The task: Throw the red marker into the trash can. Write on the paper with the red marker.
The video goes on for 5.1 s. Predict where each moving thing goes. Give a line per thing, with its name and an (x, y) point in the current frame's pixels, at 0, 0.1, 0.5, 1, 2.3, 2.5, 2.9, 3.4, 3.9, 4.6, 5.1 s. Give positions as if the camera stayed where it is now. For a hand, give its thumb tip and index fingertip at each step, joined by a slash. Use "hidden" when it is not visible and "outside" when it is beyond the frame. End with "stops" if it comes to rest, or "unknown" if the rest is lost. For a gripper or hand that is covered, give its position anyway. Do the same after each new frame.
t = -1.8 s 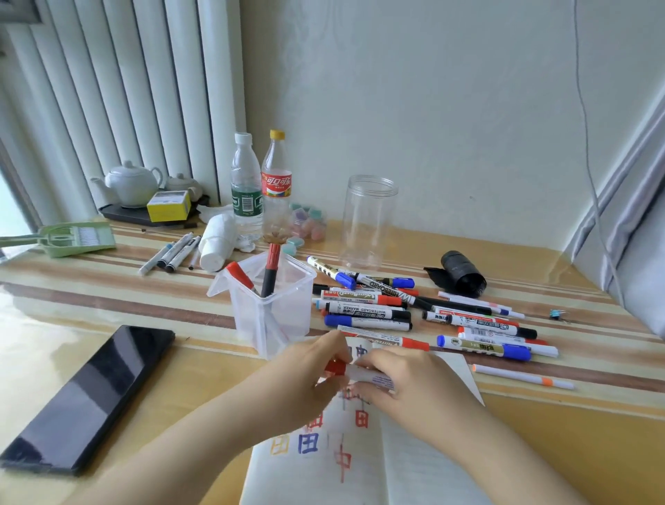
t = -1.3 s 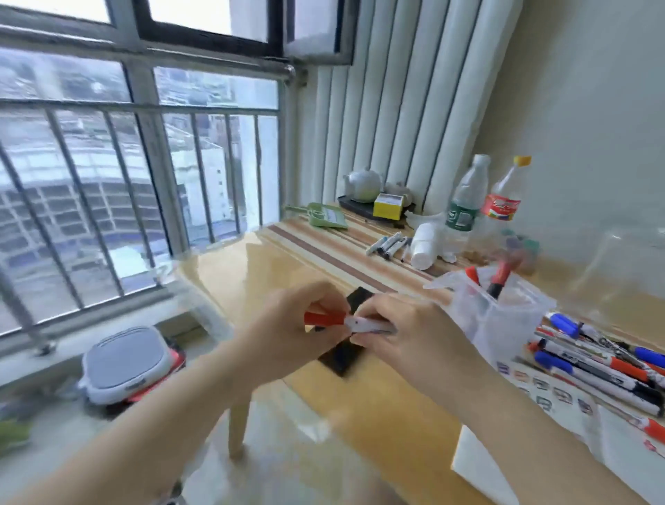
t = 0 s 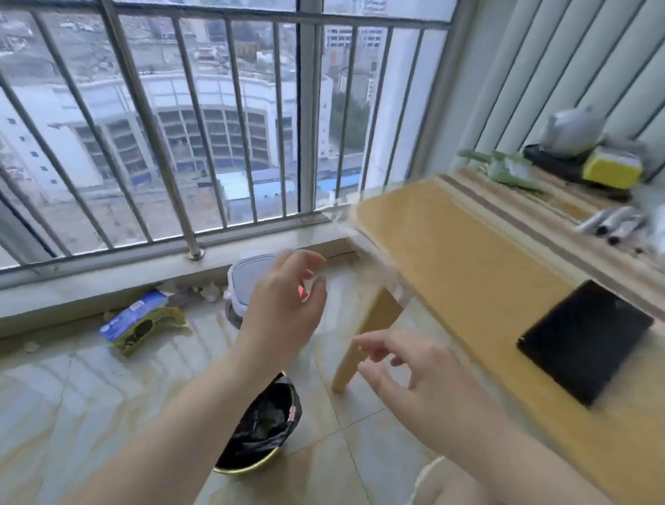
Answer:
left hand: (318, 278)/(324, 266) (420, 262)/(426, 252) outside outside outside outside outside outside outside outside outside
right hand: (357, 360)/(346, 338) (436, 343)/(423, 321) outside outside outside outside unknown

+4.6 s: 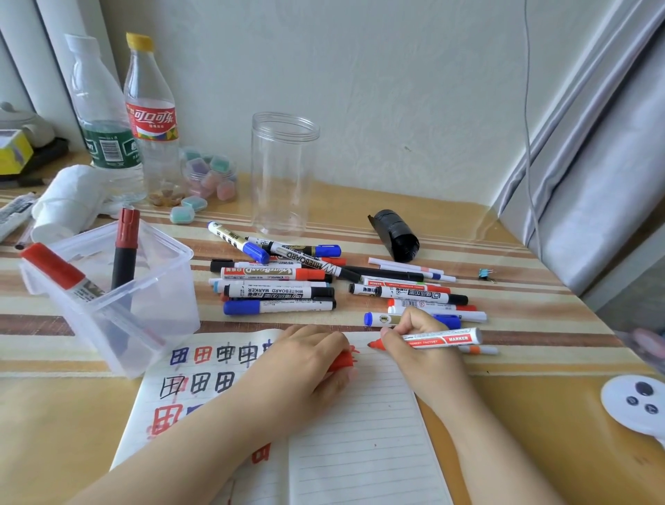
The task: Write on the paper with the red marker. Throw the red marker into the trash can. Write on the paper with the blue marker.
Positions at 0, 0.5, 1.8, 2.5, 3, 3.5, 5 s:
red-capped marker with red label: (427, 339) (431, 339) (327, 369) outside hidden hidden hidden
blue marker with gold label: (407, 320) (407, 320) (407, 320) hidden hidden hidden (400, 281)
left hand: (357, 368)/(348, 360) (358, 368)/(350, 357) (257, 443)/(259, 385) unknown
right hand: (379, 327)/(400, 345) (384, 332)/(402, 347) (294, 337)/(267, 383) unknown

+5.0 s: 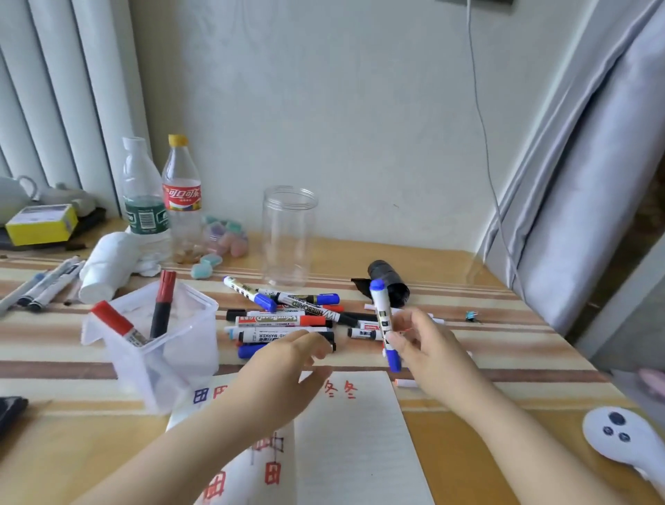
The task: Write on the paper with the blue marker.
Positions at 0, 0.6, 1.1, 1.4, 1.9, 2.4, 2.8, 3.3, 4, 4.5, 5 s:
blue marker with gold label: (386, 324) (299, 385) (310, 399) (381, 394) (398, 395) (407, 368) (412, 371) (408, 374) (413, 375) (419, 377) (429, 377)
left hand: (335, 358)/(339, 341) (290, 384)/(282, 383) (302, 393)/(291, 406) (303, 377)/(293, 379) (334, 404)/(332, 386) (359, 424)/(358, 407) (358, 433)/(354, 415) (361, 432)/(354, 416) (360, 431)/(355, 416) (361, 433)/(354, 416) (357, 425)/(358, 404)
right hand: (388, 328)/(386, 326) (292, 417)/(295, 392) (294, 398)/(291, 369) (364, 375)/(354, 353) (381, 389)/(361, 362) (373, 354)/(370, 367) (375, 365)/(387, 377) (371, 369)/(388, 383) (374, 371)/(391, 386) (381, 374)/(397, 388) (390, 375)/(406, 387)

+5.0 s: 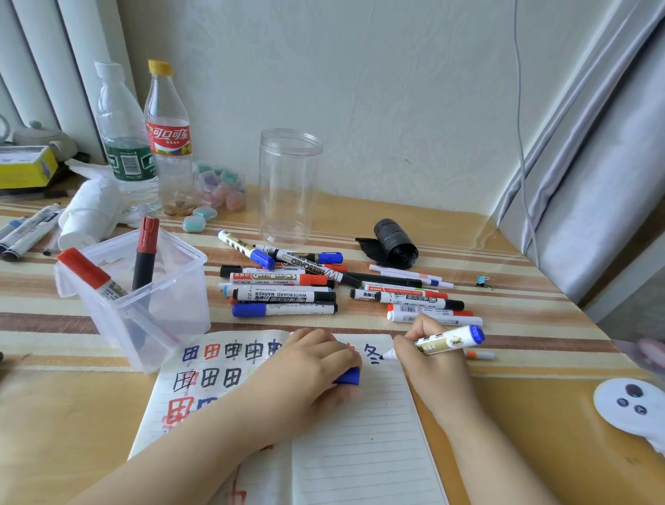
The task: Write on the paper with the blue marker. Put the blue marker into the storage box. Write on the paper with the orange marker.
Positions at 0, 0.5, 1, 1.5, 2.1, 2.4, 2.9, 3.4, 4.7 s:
blue marker with gold label: (439, 343) (429, 322) (391, 325) (347, 330) (239, 301) (186, 206) (200, 249) (175, 277) (175, 277)
slim white and orange marker: (471, 354) (471, 354) (471, 354) (471, 354) (471, 354) (471, 354) (471, 354) (471, 354) (272, 381)
left hand: (360, 389)/(361, 367) (344, 334)/(341, 321) (336, 348)/(330, 351) (299, 351)/(291, 358) (187, 332)/(181, 319) (52, 238)/(64, 237) (159, 288)/(164, 280) (327, 324)/(332, 314) (282, 369)/(288, 352)
right hand: (395, 339)/(414, 352) (382, 315)/(392, 328) (353, 309)/(317, 328) (298, 321)/(291, 352) (269, 278)/(270, 293) (184, 173)/(197, 185) (172, 251)/(173, 218) (437, 335)/(427, 330) (277, 374)/(274, 358)

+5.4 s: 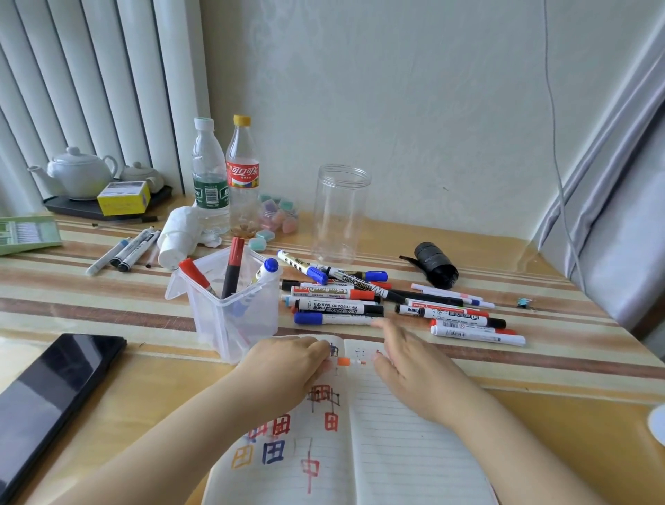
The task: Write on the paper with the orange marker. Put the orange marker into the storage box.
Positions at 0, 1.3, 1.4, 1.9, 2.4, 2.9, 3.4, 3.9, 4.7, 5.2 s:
slim white and orange marker: (359, 361) (443, 365) (423, 365) (409, 371) (408, 372) (412, 374) (420, 375) (432, 369) (471, 346) (473, 326)
left hand: (338, 355)/(332, 350) (365, 358)/(371, 346) (354, 357)/(353, 354) (331, 400)/(353, 378) (333, 392)/(353, 373) (337, 374)/(352, 370) (335, 377)/(350, 370) (334, 382)/(352, 364) (380, 323)/(397, 318) (380, 338)/(378, 333)
right hand: (369, 344)/(366, 310) (391, 357)/(397, 363) (372, 362)/(383, 368) (369, 360)/(389, 373) (369, 362)/(388, 373) (373, 368)/(390, 378) (374, 370)/(394, 382) (380, 352)/(396, 362) (428, 327)/(434, 337) (436, 312)/(425, 333)

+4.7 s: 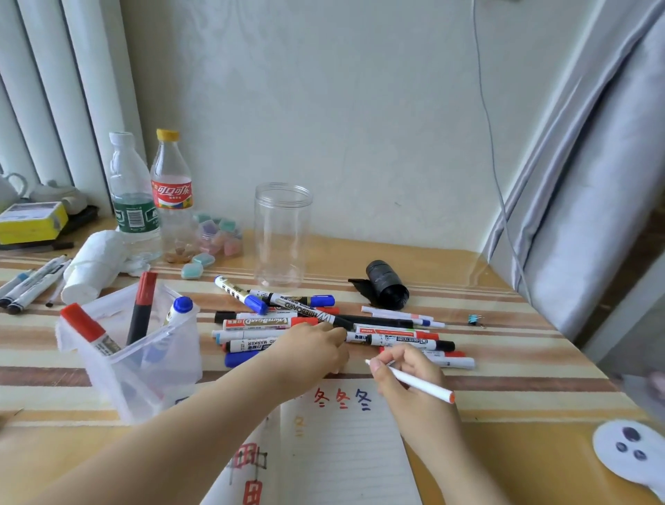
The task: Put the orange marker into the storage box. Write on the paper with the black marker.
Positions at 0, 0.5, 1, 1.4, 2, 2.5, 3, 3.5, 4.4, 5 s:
slim white and orange marker: (414, 382) (411, 363) (365, 366) (336, 371) (324, 377) (180, 258) (170, 314) (152, 346) stops
small white marker cap: (321, 370) (314, 374) (270, 395) (258, 404) (243, 408) hidden hidden hidden hidden hidden
black-capped whiteboard marker: (265, 345) (265, 345) (265, 345) (265, 345) (265, 345) (265, 345) (267, 341) (269, 338) (301, 397) (296, 418)
left hand: (322, 356)/(342, 349) (314, 381)/(311, 375) (274, 403)/(272, 397) (255, 404)/(267, 394) (247, 405)/(250, 413) (44, 324)/(49, 316) (112, 372)/(114, 367) (255, 373)/(262, 366) (289, 380)/(295, 369) (304, 425)/(296, 429)
right hand: (370, 362)/(375, 374) (369, 352)/(361, 373) (308, 368)/(304, 389) (288, 373)/(299, 392) (270, 374)/(288, 402) (158, 229)/(157, 248) (173, 309)/(175, 308) (289, 343)/(282, 316) (309, 392)/(326, 405) (301, 425)/(301, 412)

